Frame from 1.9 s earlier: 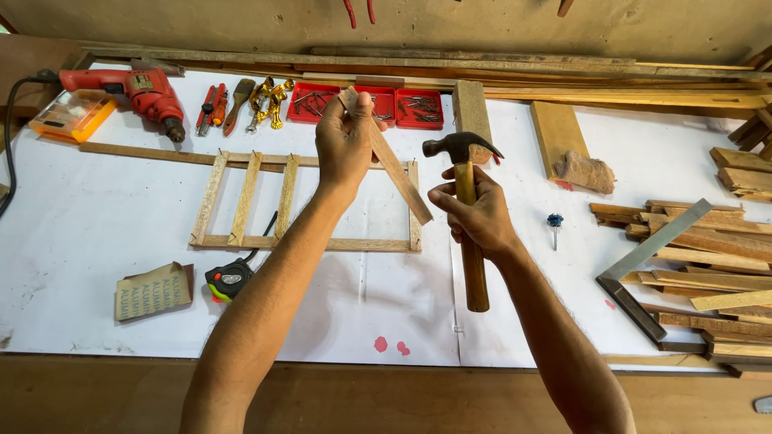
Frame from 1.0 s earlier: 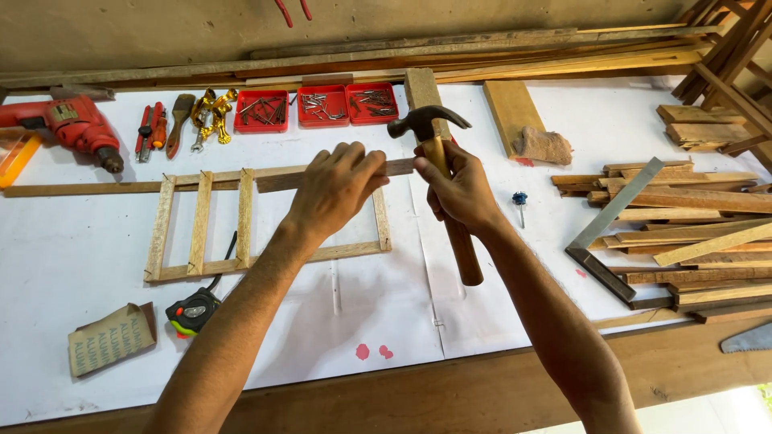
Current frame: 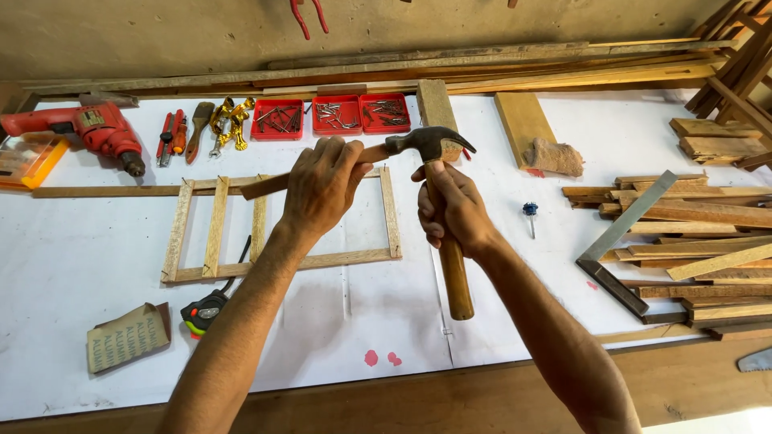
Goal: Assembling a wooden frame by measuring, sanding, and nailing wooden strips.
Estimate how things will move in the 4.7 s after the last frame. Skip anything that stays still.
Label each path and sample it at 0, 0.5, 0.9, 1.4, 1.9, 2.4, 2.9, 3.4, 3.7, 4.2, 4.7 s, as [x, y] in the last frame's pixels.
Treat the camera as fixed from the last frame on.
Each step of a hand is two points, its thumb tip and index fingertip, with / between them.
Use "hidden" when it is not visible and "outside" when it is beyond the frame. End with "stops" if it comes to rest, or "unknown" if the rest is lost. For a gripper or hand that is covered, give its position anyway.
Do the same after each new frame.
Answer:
claw hammer with wooden handle: [445, 222] [514, 216] [555, 232] [560, 245] stops
short thin wooden strip: [316, 172] [402, 179] [452, 184] [466, 180] [461, 211] [437, 188] [438, 186] [440, 192] [439, 213] stops
folded piece of sandpaper: [128, 338] [128, 338] [128, 338] [128, 338] [128, 338] [128, 338] [128, 338] [128, 338] [128, 338] [128, 338] [149, 326]
left hand: [373, 165]/[359, 152] [447, 173]/[439, 162] [479, 185]/[480, 173] [495, 197]/[494, 192] [448, 232]/[470, 216] [448, 241]/[431, 197] [451, 241]/[430, 196] [453, 243]/[432, 198] [453, 252]/[432, 201] [334, 267]/[315, 219] [154, 338]/[100, 302]
right hand: [439, 161]/[416, 181] [497, 176]/[487, 184] [540, 198]/[554, 199] [530, 183]/[528, 173] [473, 240]/[468, 227] [446, 206]/[442, 185] [448, 200]/[443, 180] [453, 201]/[445, 181] [457, 201]/[455, 180] [358, 213]/[356, 177] [170, 311]/[161, 293]

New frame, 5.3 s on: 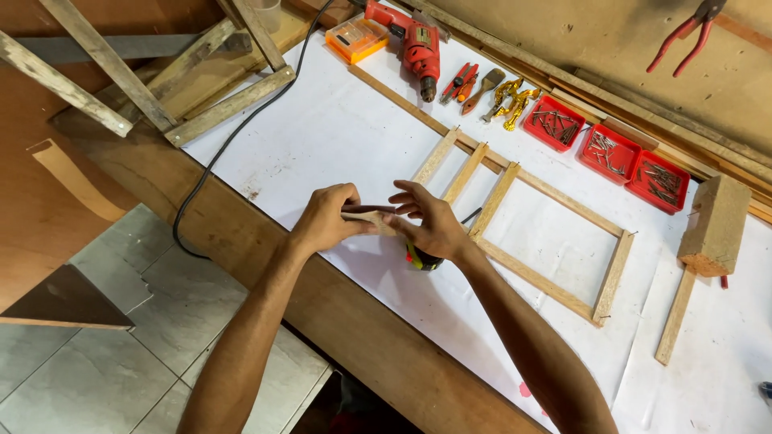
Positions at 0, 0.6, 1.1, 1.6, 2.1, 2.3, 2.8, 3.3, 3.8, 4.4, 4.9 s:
folded piece of sandpaper: [370, 218] [496, 185] [612, 226] [680, 259] [682, 256] [681, 258] [670, 271] [688, 299] [701, 334] [658, 323] [670, 289]
left hand: [375, 230]/[353, 212] [483, 170]/[486, 138] [622, 208]/[630, 195] [711, 279]/[728, 232] [716, 272]/[745, 230] [712, 266]/[736, 232] [709, 252]/[711, 247] [725, 265]/[730, 259] [696, 336]/[702, 336] [648, 324]/[670, 310] [663, 285]/[684, 276]
right hand: [387, 219]/[395, 185] [556, 172]/[540, 176] [680, 235]/[672, 238] [758, 278]/outside [751, 284]/[765, 277] [762, 286]/outside [740, 276]/[753, 270] outside/[752, 313] [728, 355]/[720, 339] [685, 345]/[692, 315] [702, 307]/[709, 277]

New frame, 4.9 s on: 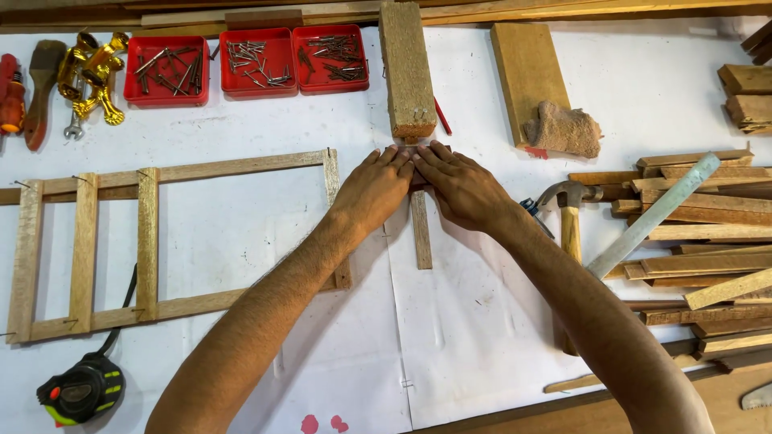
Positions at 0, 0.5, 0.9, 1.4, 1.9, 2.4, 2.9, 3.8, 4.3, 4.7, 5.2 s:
short thin wooden strip: [419, 207] [419, 207] [419, 207] [422, 222] [425, 238] [420, 213] [419, 205] [416, 198] [422, 222] [420, 233] [420, 216]
folded piece of sandpaper: [415, 169] [427, 228] [422, 201] [423, 194] [424, 197] [418, 178] [424, 214] [423, 228] [421, 198] [419, 204] [419, 206]
left hand: [396, 182]/[406, 159] [405, 244]/[420, 218] [403, 217]/[413, 194] [408, 208]/[415, 185] [439, 293]/[412, 192] [436, 257]/[407, 175] [415, 234]/[413, 200] [411, 248]/[414, 218] [399, 217]/[408, 190] [399, 222]/[410, 191] [402, 225]/[409, 198]
right hand: [427, 186]/[415, 153] [464, 243]/[431, 215] [434, 219]/[421, 190] [449, 205]/[423, 179] [433, 214]/[423, 184] [438, 191]/[418, 165] [446, 228]/[426, 200] [456, 244]/[425, 218] [430, 218]/[420, 189] [448, 218]/[419, 190] [434, 227]/[418, 195]

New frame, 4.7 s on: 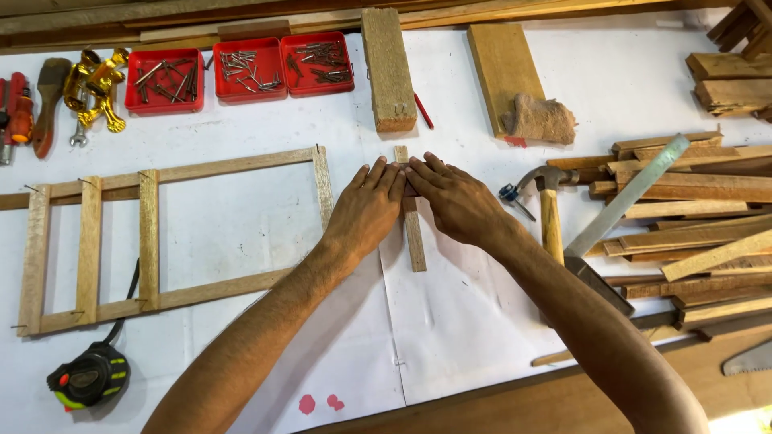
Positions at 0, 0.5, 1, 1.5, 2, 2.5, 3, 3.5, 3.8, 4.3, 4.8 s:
short thin wooden strip: [410, 210] [409, 193] [414, 211] [415, 212] [415, 212] [422, 229] [416, 216] [417, 214] [417, 237] [416, 196] [407, 196]
folded piece of sandpaper: [408, 182] [408, 184] [411, 170] [418, 221] [410, 171] [429, 235] [414, 182] [408, 168] [408, 178] [380, 159] [402, 186]
left hand: [390, 201]/[399, 170] [392, 203]/[399, 177] [394, 185]/[398, 158] [401, 238]/[407, 211] [394, 192]/[397, 167] [407, 251]/[419, 221] [397, 201]/[399, 176] [397, 191]/[398, 157] [378, 189]/[380, 178] [365, 179]/[359, 173] [381, 202]/[384, 189]
right hand: [436, 194]/[408, 167] [423, 203]/[406, 173] [430, 181]/[410, 158] [438, 237]/[419, 212] [420, 191]/[408, 163] [471, 250]/[430, 227] [426, 203]/[412, 176] [433, 180]/[409, 157] [437, 206]/[446, 167] [419, 210]/[429, 185] [417, 228]/[447, 142]

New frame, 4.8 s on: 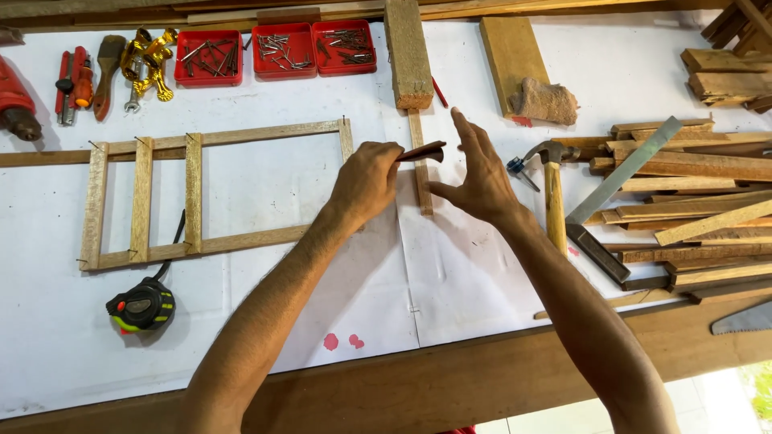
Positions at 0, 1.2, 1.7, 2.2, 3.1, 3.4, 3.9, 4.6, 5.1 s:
folded piece of sandpaper: [416, 153] [418, 134] [418, 158] [419, 129] [287, 183] [144, 244] [20, 296] [36, 287] [27, 296]
left hand: [397, 167]/[400, 156] [404, 141]/[409, 128] [409, 170]/[411, 151] [403, 134]/[413, 121] [229, 158]/[222, 167] [44, 240]/[47, 239] outside outside outside
right hand: [429, 186]/[456, 109] [439, 143]/[419, 129] [428, 167]/[421, 148] [436, 133]/[423, 118] [280, 161]/[313, 170] [101, 236]/[133, 244] outside [32, 293]/[13, 288] [54, 273]/[23, 255]

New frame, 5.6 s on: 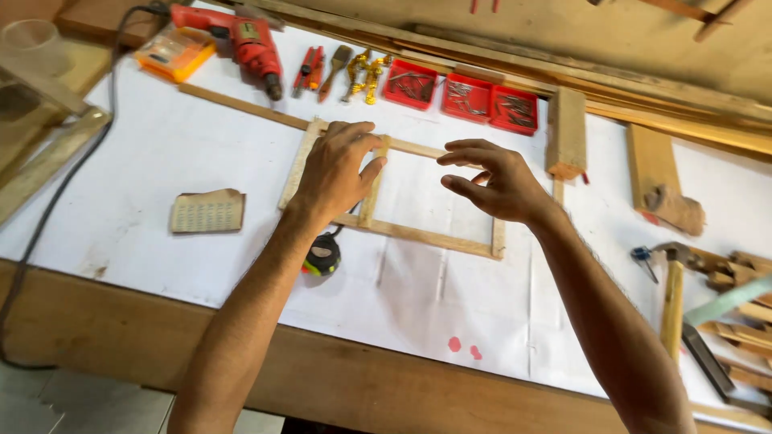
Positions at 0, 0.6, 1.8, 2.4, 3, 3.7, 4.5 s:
short thin wooden strip: [558, 199] [558, 199] [570, 194] [508, 186] [463, 169] [424, 175] [399, 178]
left hand: [383, 163]/[378, 147] [529, 212]/[529, 193] [575, 184]/[566, 178] [515, 128]/[511, 126] [451, 127]/[443, 126] [431, 155]/[418, 138] [401, 168]/[400, 148]
right hand: [446, 181]/[442, 161] [570, 203]/[575, 201] [575, 200]/[564, 199] [511, 204]/[503, 199] [481, 197]/[476, 190] [421, 178]/[430, 175] [402, 170]/[410, 164]

